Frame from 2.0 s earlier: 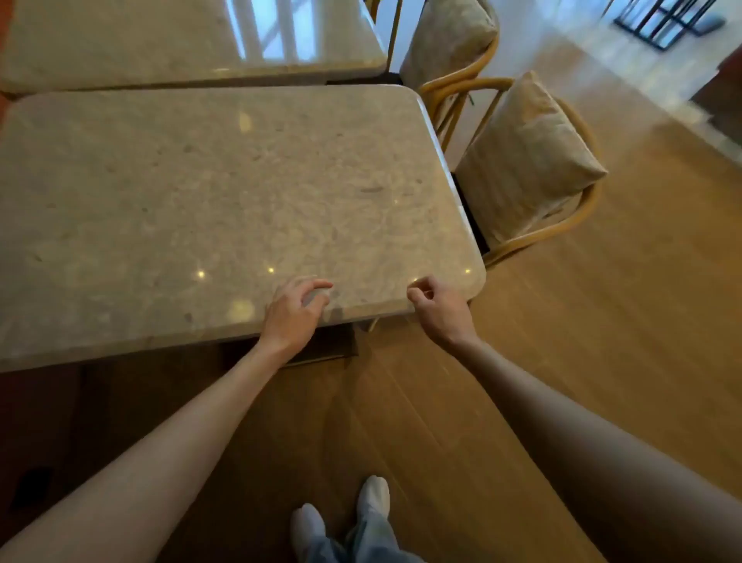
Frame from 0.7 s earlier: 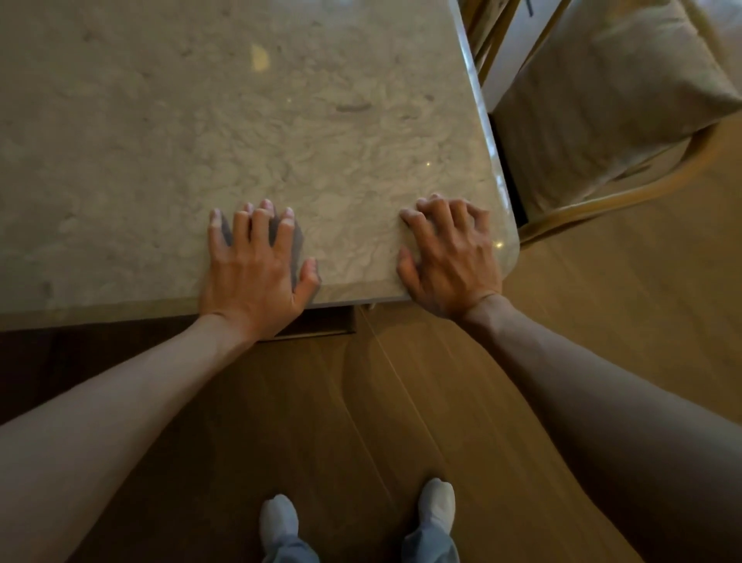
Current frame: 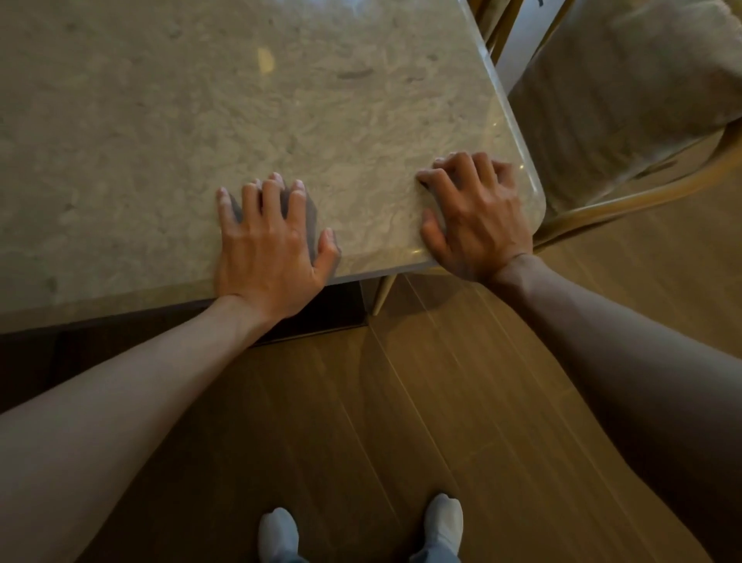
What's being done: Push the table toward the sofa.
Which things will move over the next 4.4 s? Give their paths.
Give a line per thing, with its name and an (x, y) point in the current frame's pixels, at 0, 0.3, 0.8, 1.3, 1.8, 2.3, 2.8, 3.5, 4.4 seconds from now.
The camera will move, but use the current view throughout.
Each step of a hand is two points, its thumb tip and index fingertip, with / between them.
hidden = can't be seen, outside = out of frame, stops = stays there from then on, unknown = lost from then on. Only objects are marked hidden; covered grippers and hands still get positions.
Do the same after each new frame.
beige marble-top table: (197, 99) (149, 94) (136, 101) (136, 101) (136, 101) (136, 101) (130, 103) (118, 98) (116, 68)
right hand: (417, 212)/(427, 171) (399, 202)/(418, 170) unknown

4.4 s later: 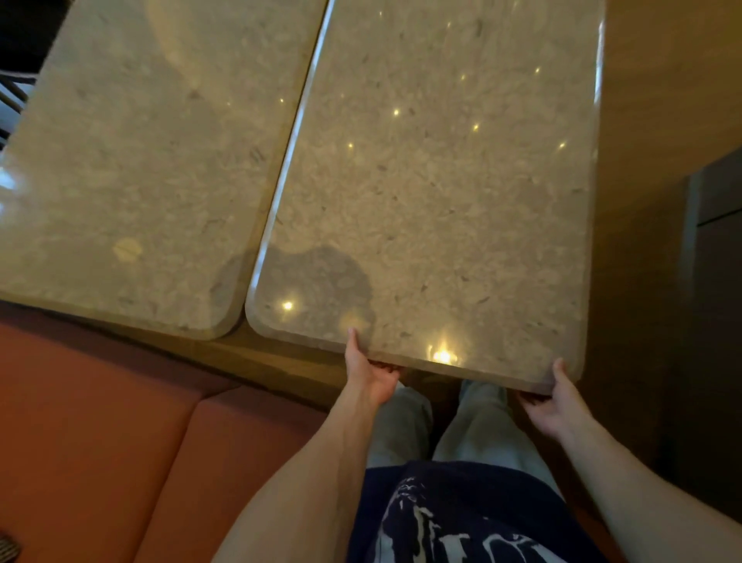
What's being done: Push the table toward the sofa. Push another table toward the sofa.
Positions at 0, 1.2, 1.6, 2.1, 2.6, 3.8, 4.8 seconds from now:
beige marble-top table: (435, 145) (441, 151) (442, 146) (439, 154) (450, 169) (391, 84) (391, 84)
left hand: (361, 327)/(385, 337) (339, 339)/(351, 341) (334, 340)/(353, 345) (326, 331)/(347, 343) (341, 346)/(348, 347) (349, 292)/(364, 311) outside
right hand: (552, 356)/(542, 373) (509, 365)/(498, 365) (509, 370)/(503, 368) (511, 366)/(499, 369) (500, 362)/(486, 365) (517, 347)/(509, 363) outside

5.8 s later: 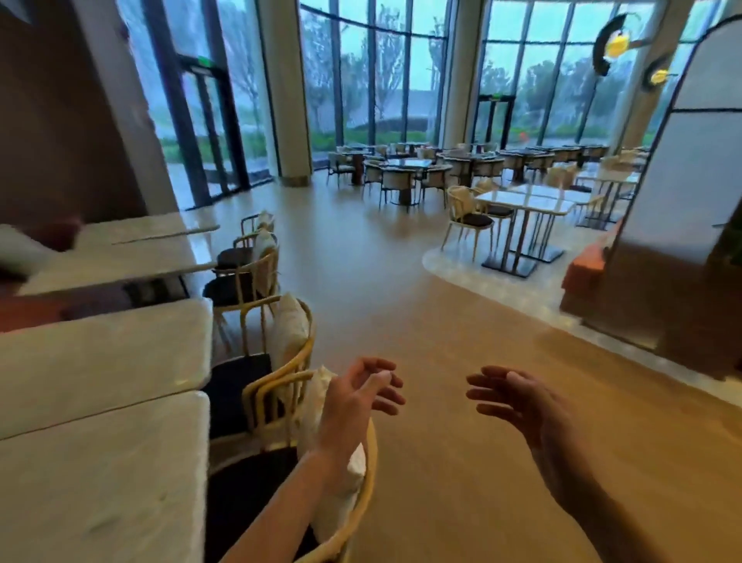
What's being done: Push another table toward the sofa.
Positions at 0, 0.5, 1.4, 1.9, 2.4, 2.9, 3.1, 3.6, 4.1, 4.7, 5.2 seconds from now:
beige marble-top table: (116, 262) (116, 262) (116, 262) (116, 262) (116, 262) (116, 262) (116, 262) (116, 262) (116, 262) (140, 265) (145, 270)
left hand: (382, 373)/(391, 373) (403, 224)/(408, 229) (352, 183)/(355, 183) (301, 175)/(304, 176) (250, 177)/(251, 177) (190, 191)/(193, 191) (178, 192)/(182, 193) (159, 212)/(164, 213) (155, 241)/(159, 245) (179, 260)/(178, 260) (183, 265)/(180, 262)
right hand: (511, 379)/(482, 373) (448, 220)/(433, 222) (369, 171)/(362, 174) (317, 167)/(314, 167) (264, 167)/(261, 168) (207, 177)/(203, 179) (194, 181)/(191, 182) (181, 202)/(178, 204) (183, 230)/(181, 231) (193, 259)/(198, 258) (195, 262)/(199, 258)

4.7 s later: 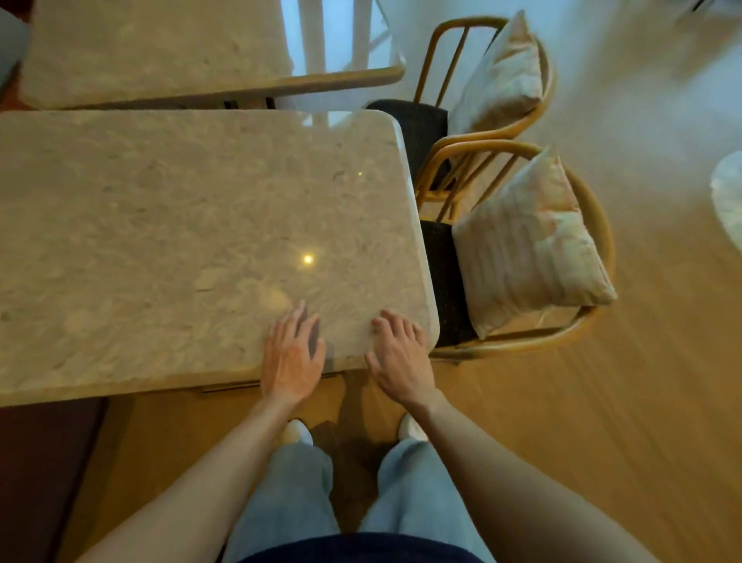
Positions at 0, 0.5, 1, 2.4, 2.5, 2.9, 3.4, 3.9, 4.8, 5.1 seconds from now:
beige marble-top table: (197, 238) (210, 239) (221, 232) (238, 208) (238, 207) (213, 220) (200, 239) stops
left hand: (322, 336)/(315, 312) (327, 328)/(315, 301) (337, 312)/(325, 290) (359, 277)/(346, 259) (359, 278)/(346, 261) (363, 274)/(347, 256) (334, 96)/(348, 100) (371, 106)/(374, 115) (511, 148)/(511, 155) (548, 190)/(533, 195)
right hand: (368, 345)/(376, 319) (365, 328)/(374, 299) (378, 311)/(383, 284) (397, 269)/(399, 247) (398, 270)/(400, 248) (394, 271)/(398, 249) (406, 96)/(396, 103) (494, 46)/(475, 60) (567, 46)/(562, 60) (531, 67)/(528, 83)

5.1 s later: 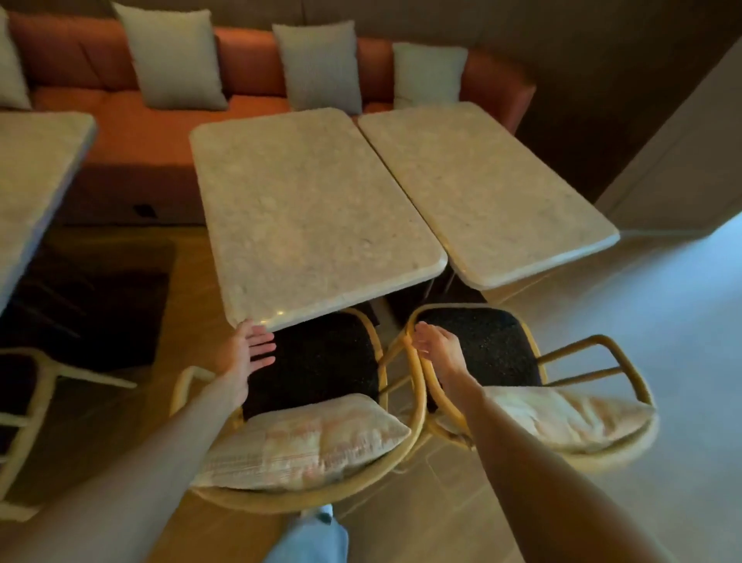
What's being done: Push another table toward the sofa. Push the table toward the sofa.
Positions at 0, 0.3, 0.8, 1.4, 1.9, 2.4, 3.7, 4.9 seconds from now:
beige marble-top table: (304, 203) (304, 203) (304, 203) (306, 214) (310, 212) (322, 229) (428, 241) hidden
left hand: (252, 323)/(268, 333) (257, 315)/(269, 322) (296, 311)/(290, 327) (308, 291)/(309, 301) (311, 290)/(307, 304) (320, 318)/(322, 329) (472, 260)/(479, 259) unknown
right hand: (417, 327)/(409, 335) (364, 306)/(364, 311) (396, 290)/(397, 298) (401, 269)/(399, 277) (399, 268)/(398, 276) (412, 293)/(413, 300) (559, 259)/(536, 259) unknown

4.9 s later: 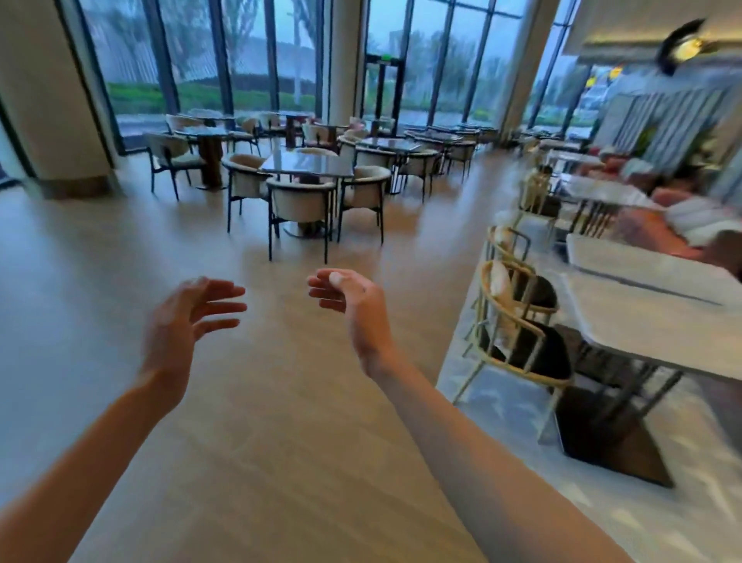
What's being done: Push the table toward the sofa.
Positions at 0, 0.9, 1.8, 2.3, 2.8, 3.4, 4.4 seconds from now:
left hand: (194, 282)/(229, 290) (508, 237)/(515, 246) (614, 307)/(614, 310) (617, 337)/(602, 325) (614, 336)/(603, 324) (614, 333)/(601, 325) (610, 323)/(596, 323)
right hand: (334, 280)/(314, 280) (575, 262)/(561, 259) (644, 309)/(640, 311) (638, 338)/(644, 335) (641, 341)/(645, 334) (643, 339)/(643, 333) (635, 330)/(633, 330)

